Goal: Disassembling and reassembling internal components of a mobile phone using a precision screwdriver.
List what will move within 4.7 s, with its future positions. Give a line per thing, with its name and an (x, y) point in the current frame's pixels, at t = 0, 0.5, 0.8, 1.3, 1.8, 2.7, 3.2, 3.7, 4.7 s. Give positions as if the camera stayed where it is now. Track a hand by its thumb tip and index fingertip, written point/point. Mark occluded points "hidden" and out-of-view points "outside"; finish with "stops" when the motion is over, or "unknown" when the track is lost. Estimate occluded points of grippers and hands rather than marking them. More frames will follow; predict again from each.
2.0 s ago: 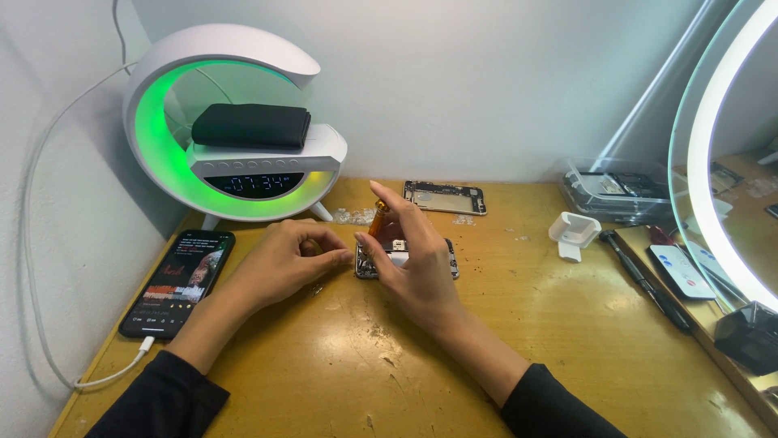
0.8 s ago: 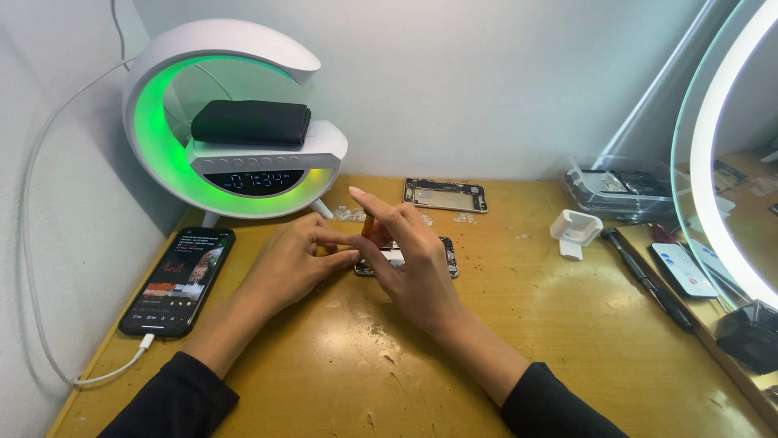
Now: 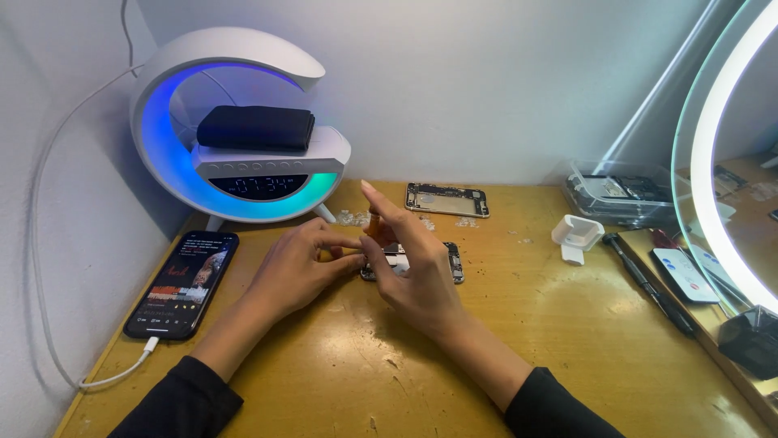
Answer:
orange precision screwdriver: (373, 226) (387, 220) (380, 226) (380, 226) (379, 226) (369, 231) (370, 230) (386, 217) (398, 216)
left hand: (362, 262)/(367, 244) (356, 266)/(358, 260) (352, 276)/(352, 266) (353, 277)/(351, 266) (363, 279)/(360, 250) (370, 272)/(364, 258) (366, 274)/(362, 255) (355, 270)/(357, 250) (353, 278)/(352, 268)
right hand: (365, 239)/(366, 187) (376, 228)/(395, 177) (370, 232)/(376, 183) (370, 232)/(374, 184) (368, 236)/(371, 188) (360, 245)/(359, 195) (361, 244)/(358, 187) (372, 231)/(394, 173) (381, 225)/(407, 176)

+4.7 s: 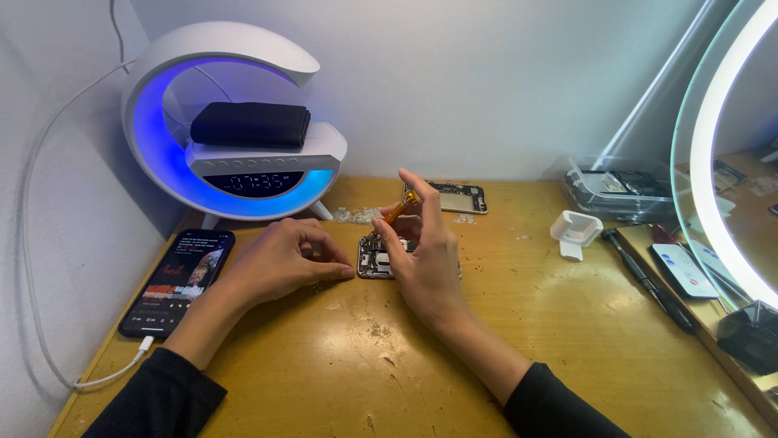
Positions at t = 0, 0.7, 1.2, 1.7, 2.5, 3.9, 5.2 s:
orange precision screwdriver: (395, 213) (405, 226) (402, 241) (405, 251) stops
left hand: (350, 276)/(349, 266) (368, 269)/(367, 235) (373, 277)/(365, 235) stops
right hand: (378, 223)/(404, 172) (382, 232)/(400, 190) (383, 250)/(380, 226) (386, 258)/(377, 245) stops

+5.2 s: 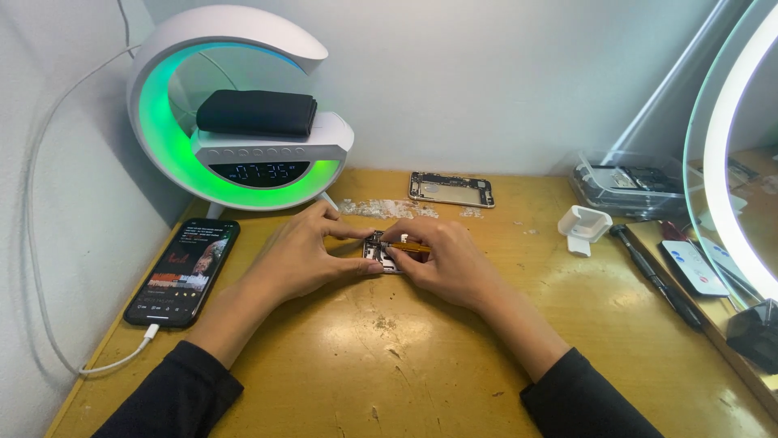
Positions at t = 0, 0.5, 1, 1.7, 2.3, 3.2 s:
orange precision screwdriver: (410, 247) (409, 246) (410, 246) (410, 243) (411, 242) (403, 190)
left hand: (375, 271)/(369, 231) (376, 272)/(369, 232) (375, 271)/(368, 229) (363, 243)/(366, 231) (357, 243)/(355, 235) (376, 262)/(366, 234)
right hand: (391, 251)/(379, 238) (389, 250)/(379, 238) (388, 249)/(380, 237) (389, 246)/(378, 232) (388, 243)/(377, 229) (391, 188)/(395, 194)

